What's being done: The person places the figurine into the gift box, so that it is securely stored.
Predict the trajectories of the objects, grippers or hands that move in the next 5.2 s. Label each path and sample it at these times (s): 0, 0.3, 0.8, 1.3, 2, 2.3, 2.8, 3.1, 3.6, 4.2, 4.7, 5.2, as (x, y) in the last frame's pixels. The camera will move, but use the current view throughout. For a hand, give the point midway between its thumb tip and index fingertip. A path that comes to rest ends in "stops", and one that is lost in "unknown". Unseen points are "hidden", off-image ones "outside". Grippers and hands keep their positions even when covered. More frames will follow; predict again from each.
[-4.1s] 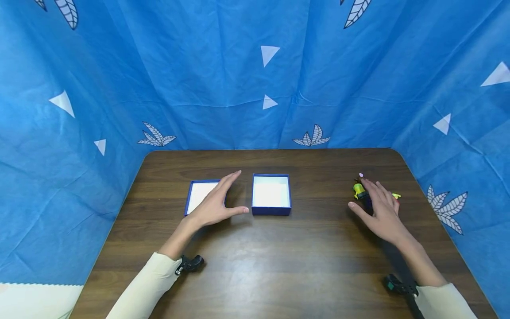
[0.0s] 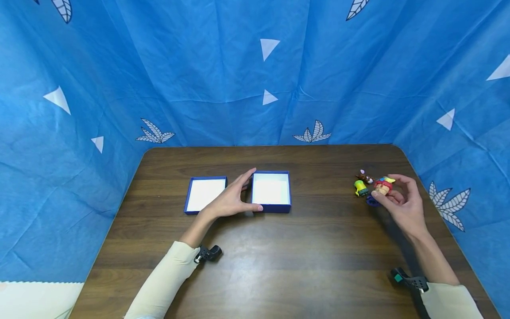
red-haired figurine with colorful hat: (383, 186) (385, 184) (377, 184) (376, 184) (370, 180) (366, 181) (361, 179) (357, 178) (352, 177) (342, 177) (324, 182) (310, 179)
right hand: (386, 186) (387, 184) (381, 183) (376, 187) (374, 185) (372, 185) (366, 184) (361, 183) (356, 181) (345, 180) (328, 186) (312, 184)

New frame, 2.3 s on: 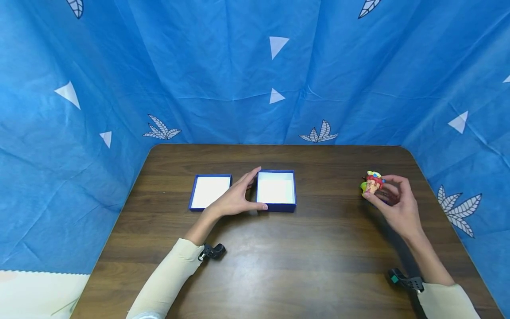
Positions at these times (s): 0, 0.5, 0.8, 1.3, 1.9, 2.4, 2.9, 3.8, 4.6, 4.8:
red-haired figurine with colorful hat: (373, 183) (368, 181) (364, 180) (359, 178) (349, 178) (330, 183) (316, 180) (291, 181) (279, 178) (276, 178)
right hand: (379, 187) (373, 186) (368, 185) (363, 183) (352, 181) (334, 187) (318, 184) (292, 183) (281, 180) (277, 181)

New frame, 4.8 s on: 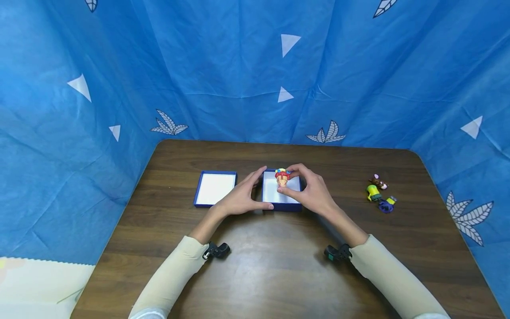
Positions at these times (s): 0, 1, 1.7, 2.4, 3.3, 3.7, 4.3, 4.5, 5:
red-haired figurine with colorful hat: (282, 177) (272, 190) (269, 194) stops
right hand: (283, 181) (272, 193) (272, 195) (273, 196) (284, 185) (309, 184) (346, 189) (358, 194) (389, 197)

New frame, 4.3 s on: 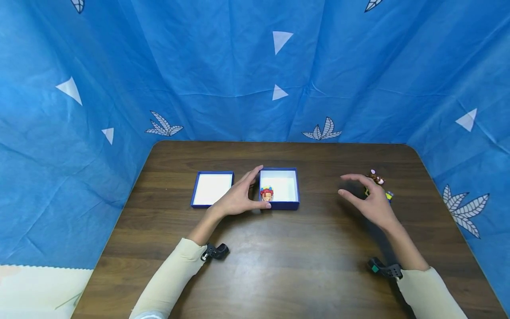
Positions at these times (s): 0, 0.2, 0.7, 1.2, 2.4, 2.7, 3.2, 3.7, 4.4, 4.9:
yellow minion figurine in blue outfit: (389, 197) (389, 197) (389, 197) (386, 198) (379, 191) (370, 190) (357, 189) (350, 185) (335, 182) (321, 175)
right hand: (343, 186) (355, 191) (386, 192) (390, 197) (383, 191) (373, 191) (360, 190) (353, 186) (335, 183) (323, 176)

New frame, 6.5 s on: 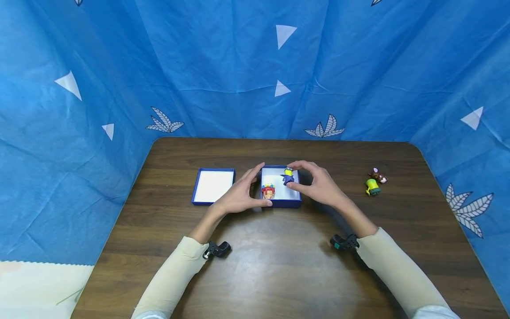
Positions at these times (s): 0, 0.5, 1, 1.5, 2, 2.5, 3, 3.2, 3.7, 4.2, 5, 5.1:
yellow minion figurine in blue outfit: (288, 176) (283, 182) (283, 187) (281, 190) stops
right hand: (288, 176) (283, 183) (282, 188) (281, 192) (280, 194) (280, 194) (285, 178) (295, 173) (325, 177) (356, 180) (370, 186) (369, 187)

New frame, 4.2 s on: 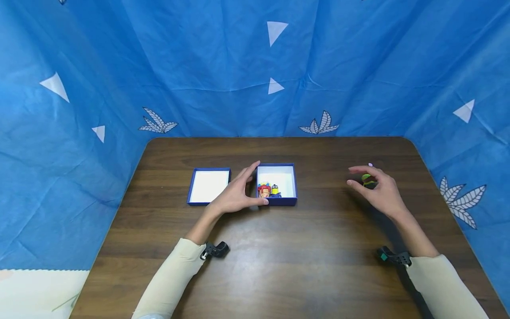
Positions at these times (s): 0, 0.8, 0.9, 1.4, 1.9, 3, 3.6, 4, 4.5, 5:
yellow minion figurine in green outfit: (368, 181) (368, 181) (367, 181) (364, 181) (361, 177) (358, 176) (356, 176) (354, 173) (349, 174) (335, 176)
right hand: (352, 177) (366, 182) (364, 182) (365, 180) (362, 177) (361, 177) (360, 177) (358, 175) (354, 175) (339, 178)

